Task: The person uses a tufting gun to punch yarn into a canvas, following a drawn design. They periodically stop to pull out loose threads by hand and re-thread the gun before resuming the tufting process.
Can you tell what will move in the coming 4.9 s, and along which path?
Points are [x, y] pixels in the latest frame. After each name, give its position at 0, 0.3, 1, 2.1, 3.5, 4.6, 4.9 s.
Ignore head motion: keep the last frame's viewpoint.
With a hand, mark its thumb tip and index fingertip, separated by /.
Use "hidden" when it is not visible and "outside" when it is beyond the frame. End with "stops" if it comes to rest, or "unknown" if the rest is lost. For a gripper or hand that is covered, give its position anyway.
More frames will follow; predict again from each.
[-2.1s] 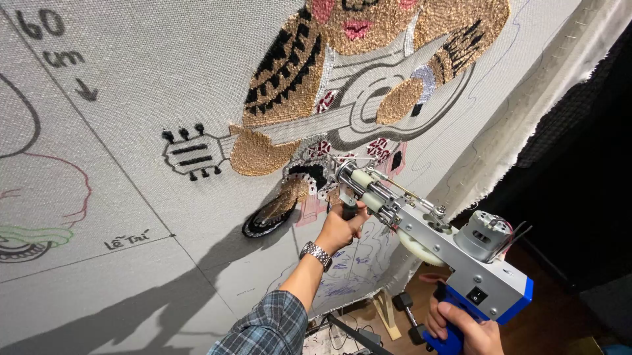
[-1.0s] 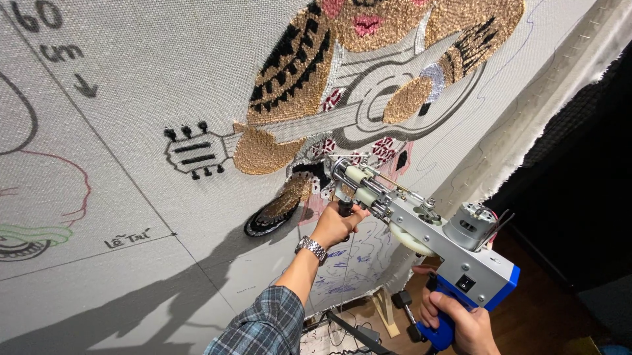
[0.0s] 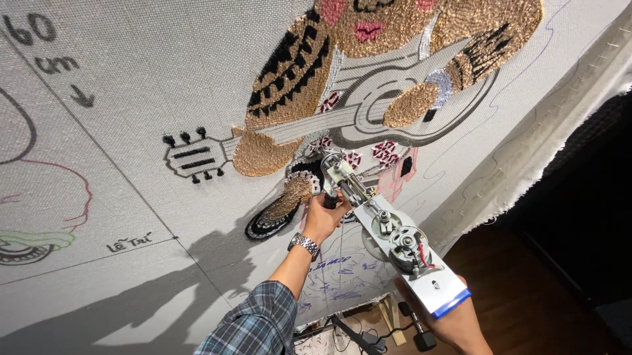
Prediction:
silver and blue tufting gun: [393, 235] [409, 232] [391, 236] [385, 234] [386, 232] [451, 254] [449, 255]
left hand: [350, 202]/[344, 205] [349, 204]/[346, 198] [346, 194]/[337, 206] [341, 195]/[337, 195] [342, 193]/[338, 188] [378, 214]/[373, 213] [372, 220]/[367, 212]
right hand: [399, 286]/[402, 275] [403, 276]/[392, 270] [385, 283]/[393, 275] [376, 280]/[380, 273] [374, 280]/[375, 272] [451, 308]/[449, 286] [449, 308]/[449, 297]

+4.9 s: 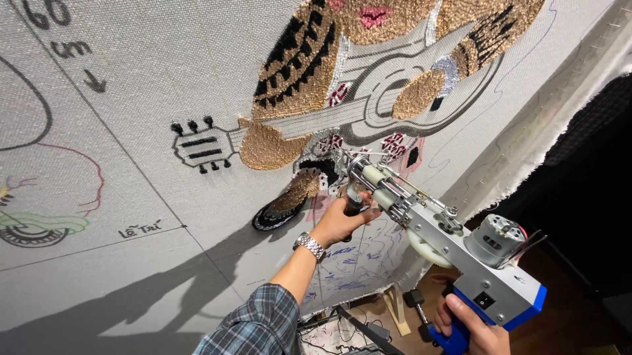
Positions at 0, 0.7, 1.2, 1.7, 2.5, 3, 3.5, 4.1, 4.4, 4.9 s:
silver and blue tufting gun: [449, 245] [463, 250] [458, 250] [453, 247] [442, 243] [441, 238] [439, 234] [425, 231] [408, 221] [395, 222]
left hand: [373, 212]/[367, 204] [328, 149]/[323, 149] [330, 166]/[325, 167] [328, 152]/[325, 153] [364, 213]/[349, 190] [372, 209]/[370, 206] [370, 207]/[368, 206] [364, 198]/[363, 199] [357, 193]/[357, 199] [349, 190]/[346, 196]
right hand: [450, 297]/[450, 286] [458, 305]/[450, 288] [455, 304]/[446, 286] [450, 303]/[441, 285] [441, 299]/[437, 282] [442, 296]/[433, 279] [440, 291]/[427, 274] [426, 286]/[421, 265] [404, 277]/[402, 258] [388, 272]/[388, 259]

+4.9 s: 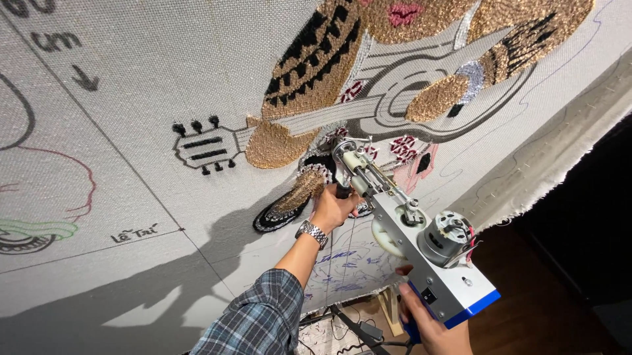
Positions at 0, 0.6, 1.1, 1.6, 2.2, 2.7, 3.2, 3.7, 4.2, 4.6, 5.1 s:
silver and blue tufting gun: [410, 232] [406, 227] [407, 230] [439, 237] [488, 253] [500, 261] [481, 260] [499, 263] [495, 262] [478, 260] [462, 254]
left hand: [362, 194]/[358, 199] [358, 191]/[356, 198] [358, 191]/[353, 200] [374, 203]/[376, 198] [400, 209]/[395, 204] [339, 150]/[349, 150] [364, 225]/[370, 198] [359, 179]/[366, 166] [348, 165]/[353, 167] [378, 226]/[373, 195] [391, 221]/[383, 219]
right hand: [403, 286]/[402, 272] [401, 283]/[401, 276] [400, 283]/[402, 276] [439, 298]/[425, 276] [490, 319]/[466, 290] [497, 326]/[474, 297] [484, 325]/[464, 299] [496, 327]/[476, 298] [496, 329]/[475, 298] [481, 327]/[463, 298] [467, 321]/[450, 292]

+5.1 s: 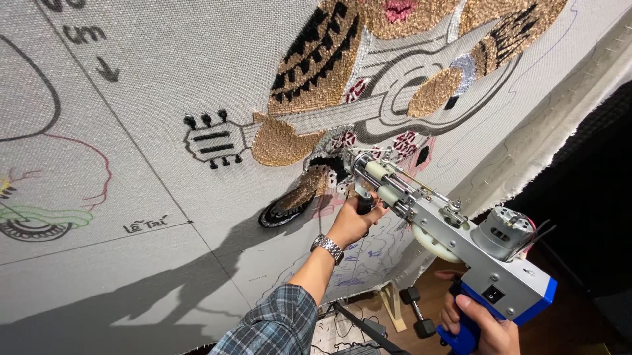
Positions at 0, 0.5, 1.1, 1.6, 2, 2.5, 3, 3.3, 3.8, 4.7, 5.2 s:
silver and blue tufting gun: [454, 237] [451, 233] [427, 223] [399, 216] [393, 217] [390, 218] [391, 217] [388, 218] [385, 220] [382, 217] [399, 220]
left hand: [386, 211]/[378, 209] [379, 203]/[378, 204] [371, 198]/[364, 196] [355, 186]/[347, 191] [351, 181]/[342, 191] [348, 182]/[335, 188] [349, 182]/[339, 187] [346, 183]/[337, 185] [328, 173]/[336, 177] [339, 179]/[333, 182] [345, 181]/[346, 184]
right hand: [460, 298]/[444, 273] [454, 291]/[439, 269] [423, 282]/[414, 262] [394, 272]/[396, 269] [395, 269]/[401, 259] [391, 270]/[395, 260] [393, 273]/[395, 263] [405, 283]/[406, 263] [417, 273]/[417, 256] [415, 272]/[416, 253] [421, 309]/[421, 286]

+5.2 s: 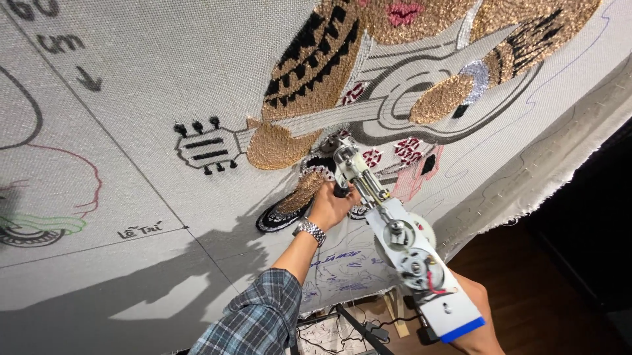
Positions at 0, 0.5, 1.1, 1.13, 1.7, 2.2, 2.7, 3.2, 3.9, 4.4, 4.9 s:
silver and blue tufting gun: [403, 237] [457, 267] [341, 246] [335, 248] [307, 278] [317, 265] [318, 265] [341, 253] [445, 247] [500, 262] [481, 248]
left hand: [349, 189]/[350, 193] [380, 223]/[376, 225] [273, 240]/[275, 235] [268, 242]/[271, 238] [253, 250]/[257, 246] [260, 253]/[260, 257] [258, 251]/[260, 258] [279, 241]/[279, 252] [360, 221]/[360, 214] [408, 217]/[397, 220] [395, 220]/[384, 218]
right hand: [418, 338]/[420, 312] [463, 325]/[471, 305] [437, 237]/[398, 226] [439, 224]/[388, 210] [343, 166]/[349, 169] [337, 182]/[345, 157] [340, 185]/[344, 156] [394, 230]/[384, 220] [471, 306]/[458, 297] [510, 319]/[488, 307] [492, 307]/[468, 297]

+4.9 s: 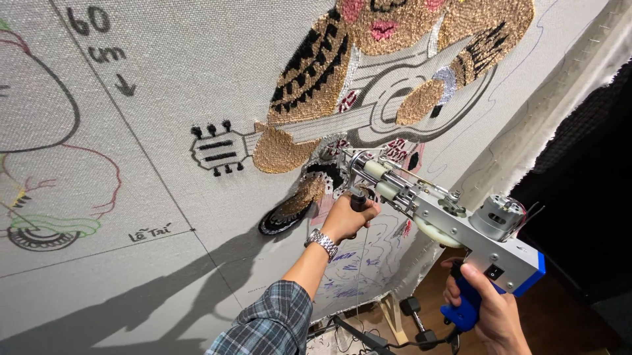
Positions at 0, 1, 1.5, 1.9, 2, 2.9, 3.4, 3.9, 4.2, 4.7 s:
silver and blue tufting gun: [452, 222] [435, 218] [394, 211] [399, 215] [390, 214] [398, 211] [430, 216] [459, 231] [470, 230] [463, 231]
left hand: [378, 209]/[369, 209] [377, 199]/[371, 200] [358, 190]/[351, 192] [356, 190]/[348, 190] [352, 190]/[347, 193] [353, 185]/[348, 189] [366, 192]/[359, 192] [387, 201]/[384, 202] [365, 181]/[369, 179] [352, 187]/[357, 184]
right hand: [466, 267]/[447, 265] [446, 258]/[436, 259] [399, 267]/[407, 259] [395, 262]/[397, 256] [391, 265]/[400, 254] [393, 262]/[397, 259] [438, 263]/[426, 252] [473, 278]/[449, 264] [487, 280]/[458, 264] [477, 279]/[454, 266]

